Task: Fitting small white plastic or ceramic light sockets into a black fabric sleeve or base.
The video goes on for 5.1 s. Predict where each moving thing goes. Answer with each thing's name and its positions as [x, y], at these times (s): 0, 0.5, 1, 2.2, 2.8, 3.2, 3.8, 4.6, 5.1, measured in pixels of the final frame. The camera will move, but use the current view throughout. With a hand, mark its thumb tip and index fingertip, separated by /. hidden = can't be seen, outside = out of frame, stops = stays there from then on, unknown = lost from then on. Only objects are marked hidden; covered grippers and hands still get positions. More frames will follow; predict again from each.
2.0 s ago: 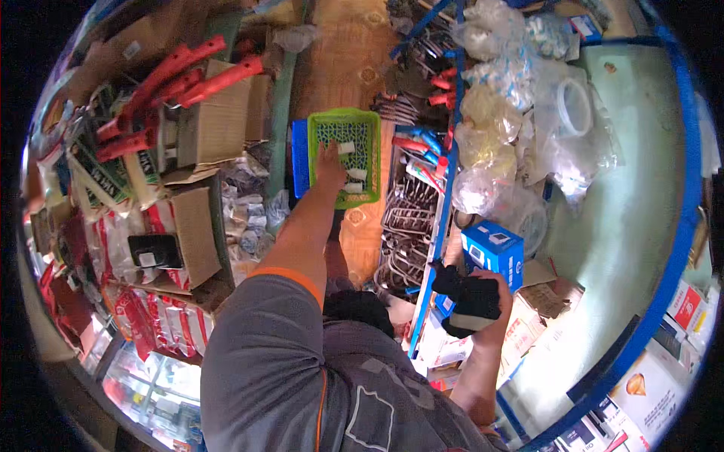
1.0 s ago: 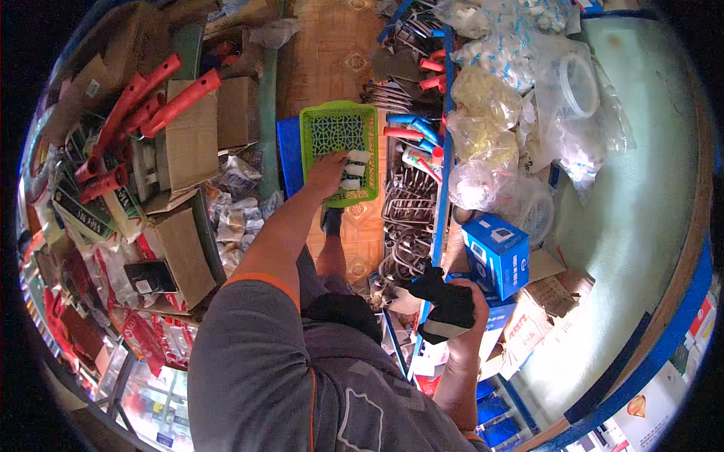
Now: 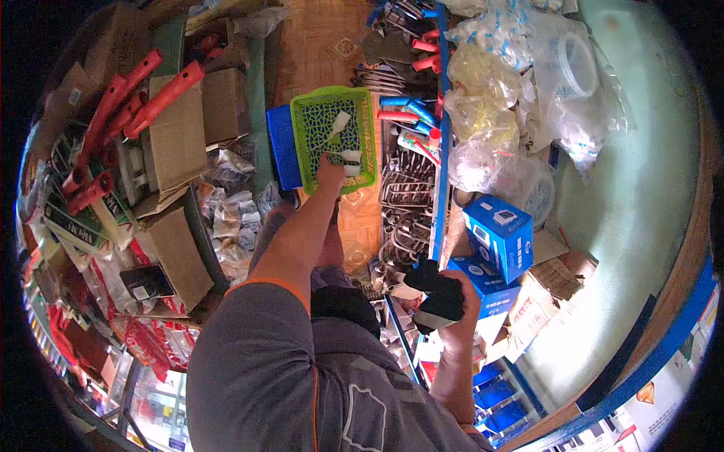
black cloth with pale band: [438, 297] [434, 291] [439, 288] [433, 276] [426, 271] [424, 267] [434, 266] [341, 222] [379, 184]
green plastic basket: [334, 138] [334, 138] [334, 138] [334, 138] [341, 145] [335, 145] [316, 141] [317, 158] [317, 158]
white light socket: [340, 122] [340, 122] [340, 122] [357, 140] [363, 155] [341, 154] stops
left hand: [341, 164]/[331, 154] [348, 170]/[342, 159] [340, 160]/[346, 153] [352, 147]/[355, 137] [354, 162]/[358, 151] [344, 151]/[338, 142] [327, 168]/[324, 144] unknown
right hand: [414, 309]/[441, 275] [413, 299]/[439, 269] [422, 292]/[439, 265] [416, 282]/[434, 256] [409, 280]/[427, 254] [409, 276]/[425, 251] [424, 274]/[437, 245] [343, 227]/[318, 184] [372, 179]/[351, 154]

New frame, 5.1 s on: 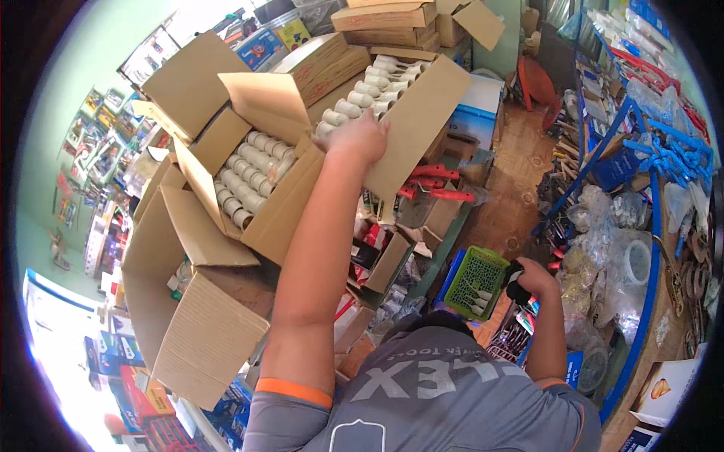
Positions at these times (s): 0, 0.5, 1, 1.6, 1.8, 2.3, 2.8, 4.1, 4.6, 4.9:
black cloth with pale band: [517, 284] [478, 286] [494, 288] [496, 252] [542, 212] [542, 206] [515, 228] [516, 232] [524, 205] [551, 196]
white light socket: hidden hidden hidden [345, 97] [400, 94] [521, 165] [436, 177] [461, 190] [409, 169] [455, 176]
left hand: [384, 127]/[366, 110] [327, 131]/[329, 127] [327, 156]/[321, 146] [334, 89]/[339, 83] [386, 86]/[393, 75] [513, 153]/[514, 134] [427, 176]/[415, 139] [461, 202]/[454, 147] [403, 178]/[396, 129] [458, 180]/[444, 147]
right hand: [517, 277]/[512, 267] [478, 284]/[470, 270] [493, 283]/[489, 268] [503, 254]/[501, 230] [558, 216]/[552, 183] [518, 216]/[532, 157] [507, 235]/[513, 207] [502, 233]/[508, 211] [524, 201]/[530, 173] [540, 200]/[539, 160]

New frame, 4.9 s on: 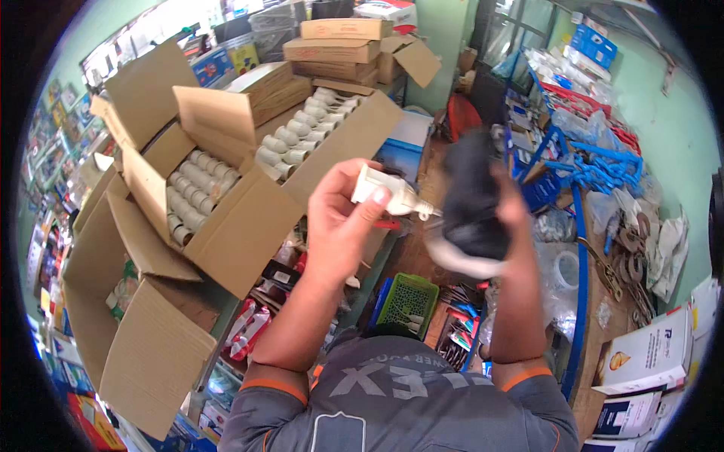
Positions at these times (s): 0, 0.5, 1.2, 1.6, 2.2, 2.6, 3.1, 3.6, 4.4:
black cloth with pale band: [472, 207] [466, 234] [467, 227] [416, 267] [430, 289] [406, 312] [419, 284] [429, 329] [429, 322]
white light socket: [386, 192] [424, 225] [372, 200] [382, 202] [412, 230] [445, 247] [415, 220] [428, 252] [429, 257]
left hand: [388, 195]/[376, 168] [440, 243]/[440, 202] [379, 199]/[377, 168] [393, 206]/[387, 178] [437, 230]/[428, 193] [471, 271]/[452, 254] [447, 233]/[445, 201] [465, 269]/[447, 256] [456, 253]/[426, 224]
right hand: [462, 211]/[460, 178] [446, 224]/[449, 204] [466, 241]/[451, 211] [474, 282]/[429, 248] [409, 242]/[417, 214] [409, 266]/[408, 232] [404, 244]/[410, 225] [404, 308]/[399, 284] [402, 292]/[387, 259]

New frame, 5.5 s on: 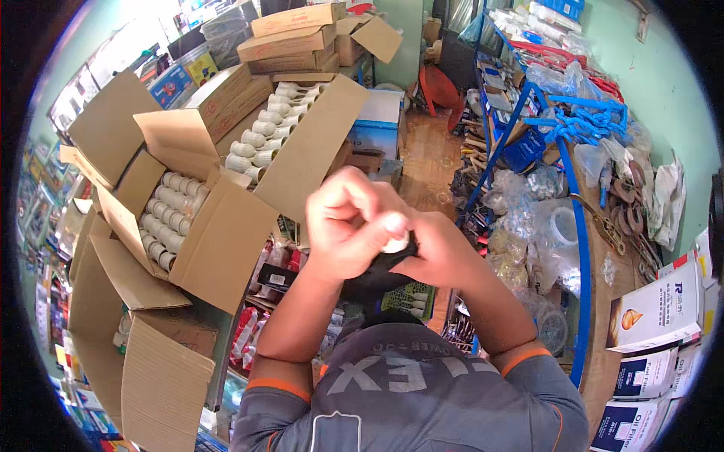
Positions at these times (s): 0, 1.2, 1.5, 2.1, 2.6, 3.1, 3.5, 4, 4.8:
black cloth with pale band: [379, 275] [439, 256] [463, 294] [436, 387] [440, 371] [456, 314] [397, 241] [314, 290] [305, 289]
white light socket: [394, 240] [427, 193] [451, 216] [421, 286] stops
left hand: [394, 213]/[367, 214] [425, 194]/[430, 194] [452, 223]/[454, 219] [413, 291]/[419, 285] [415, 295]/[420, 290] [429, 270]/[432, 269] [393, 262]/[397, 250] [312, 299]/[307, 284] [301, 302]/[294, 284]
right hand: [384, 265]/[378, 218] [444, 242]/[440, 246] [473, 296]/[471, 298] [448, 394]/[447, 402] [444, 388]/[445, 395] [473, 320]/[473, 317] [405, 223]/[405, 218] [284, 100]/[284, 95] [225, 169]/[210, 153]

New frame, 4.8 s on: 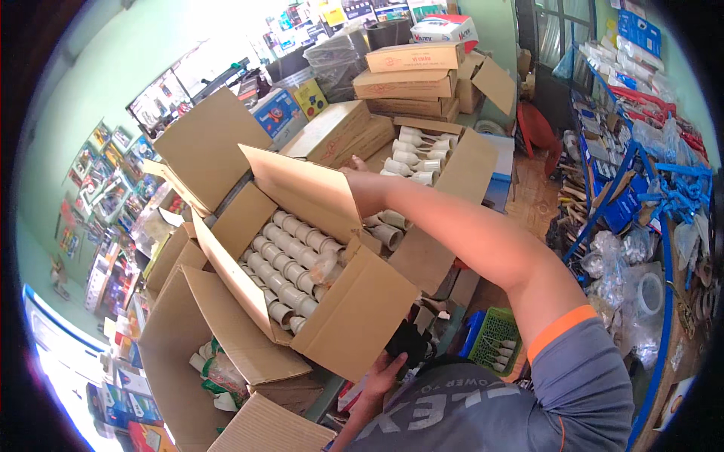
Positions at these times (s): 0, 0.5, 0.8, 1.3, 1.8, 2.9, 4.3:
black cloth with pale band: [409, 345] [424, 326] [464, 317] [480, 340] [496, 356] [530, 349] [510, 358]
white light socket: hidden [443, 131] [494, 259] [503, 313] [524, 349] [532, 330] hidden
left hand: [404, 357]/[400, 338] [414, 342]/[422, 332] [470, 308]/[474, 287] [479, 337]/[494, 325] [491, 363]/[510, 349] [544, 358]/[547, 341] [501, 359]/[507, 348]
right hand: [346, 218]/[329, 197] [440, 140]/[440, 116] [486, 272]/[489, 240] [501, 327]/[513, 315] [518, 364]/[524, 336] [536, 357]/[540, 341] [528, 350]/[533, 342]

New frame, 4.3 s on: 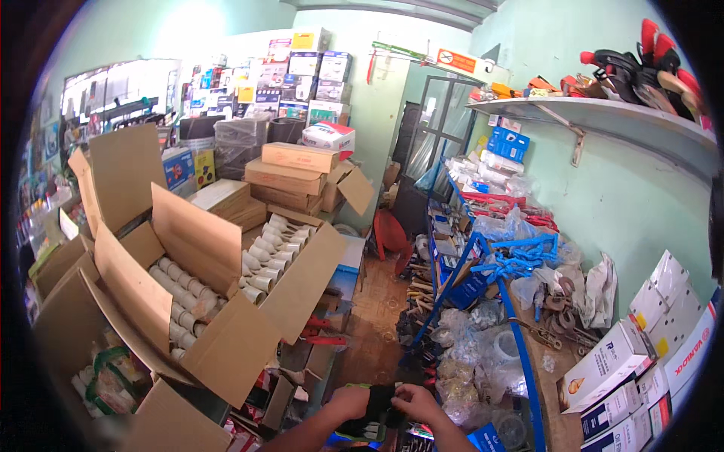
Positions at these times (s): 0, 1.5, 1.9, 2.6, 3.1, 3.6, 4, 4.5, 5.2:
black cloth with pale band: [376, 409] [385, 402] [374, 388] [374, 389] [345, 381] [298, 445] outside stops
white light socket: hidden hidden [395, 384] [389, 388] [358, 393] [371, 415] stops
left hand: [367, 410]/[370, 402] [376, 383]/[390, 382] [370, 377]/[387, 376] [376, 378]/[381, 372] [330, 364]/[346, 367] [291, 433]/[291, 430] outside outside outside
right hand: [391, 400]/[394, 395] [401, 387]/[397, 379] [406, 388]/[401, 383] [395, 396]/[398, 393] [372, 407]/[372, 406] [355, 421]/[355, 422] [354, 412]/[356, 413] [355, 404]/[355, 405] [369, 410]/[370, 411]

